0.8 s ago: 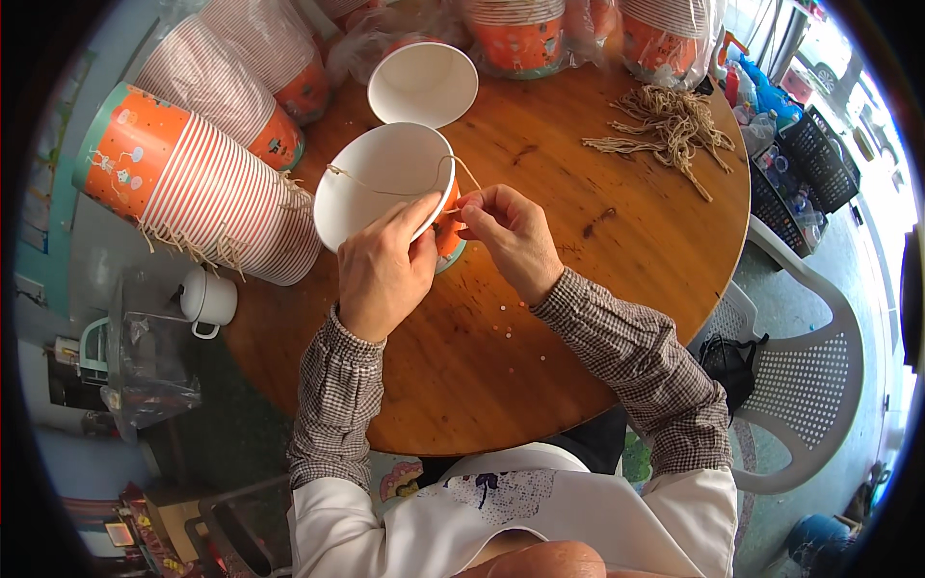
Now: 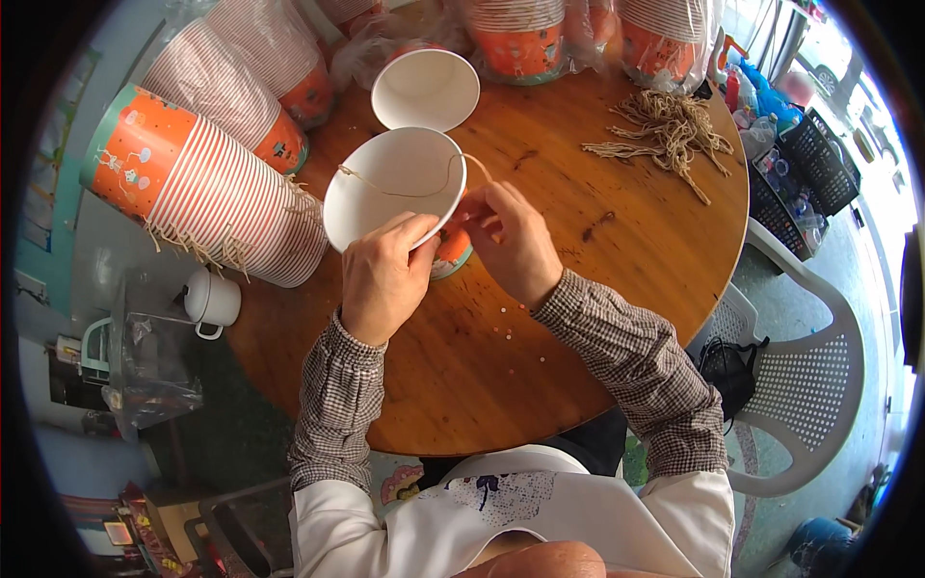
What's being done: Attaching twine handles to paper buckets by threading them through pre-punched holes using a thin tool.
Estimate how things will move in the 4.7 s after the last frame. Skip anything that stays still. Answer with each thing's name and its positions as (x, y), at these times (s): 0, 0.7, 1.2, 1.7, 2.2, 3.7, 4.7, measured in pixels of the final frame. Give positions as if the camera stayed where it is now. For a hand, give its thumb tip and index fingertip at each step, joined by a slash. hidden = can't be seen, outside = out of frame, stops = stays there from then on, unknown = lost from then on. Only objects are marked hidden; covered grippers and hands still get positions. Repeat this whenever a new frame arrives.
orange paper bucket with white interior: (402, 198) (421, 202) (415, 209) (421, 207) (434, 204) (411, 212) (430, 207)
piece of tan twine: (445, 182) (437, 202) (421, 218) (461, 225) (445, 220) (422, 221) (436, 190)
left hand: (434, 237)/(440, 219) (441, 233)/(433, 235) (427, 243)/(423, 225) (428, 228)/(432, 235) (438, 237)/(445, 234) (403, 219)/(416, 226) (416, 185)/(423, 176)
right hand: (472, 216)/(471, 205) (464, 232)/(459, 218) (456, 239)/(447, 225) (453, 243)/(455, 187) (465, 244)/(459, 216) (464, 226)/(465, 214) (447, 202)/(448, 191)

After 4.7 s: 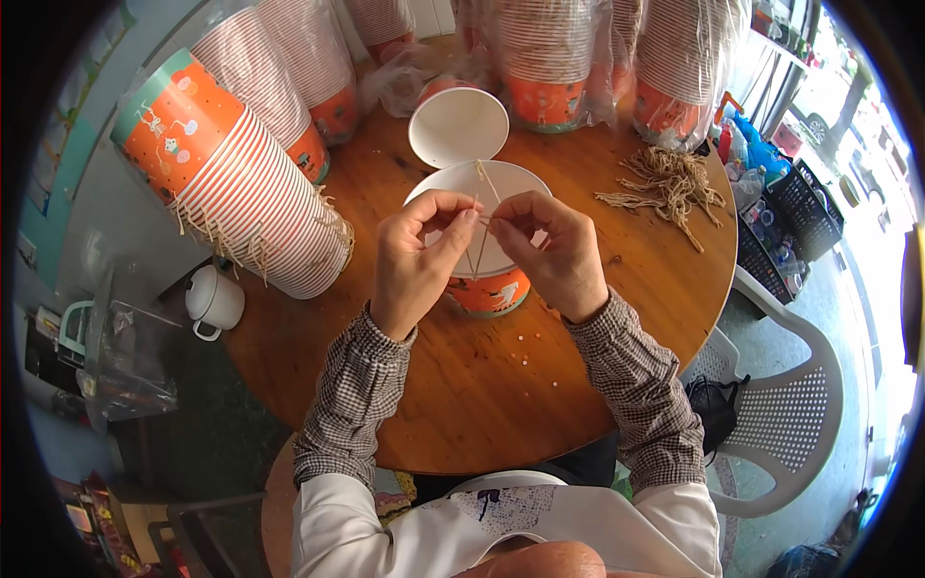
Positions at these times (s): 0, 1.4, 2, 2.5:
orange paper bucket with white interior: (480, 234) (496, 224) stops
piece of tan twine: (487, 220) (504, 224) (514, 224) (512, 215)
left hand: (473, 212)/(477, 205) (492, 232)/(499, 224) (490, 256)/(481, 255) (515, 243)/(510, 224)
right hand: (495, 231)/(496, 221) (512, 232)/(513, 222) (530, 213)/(532, 205) (523, 220)/(522, 212)

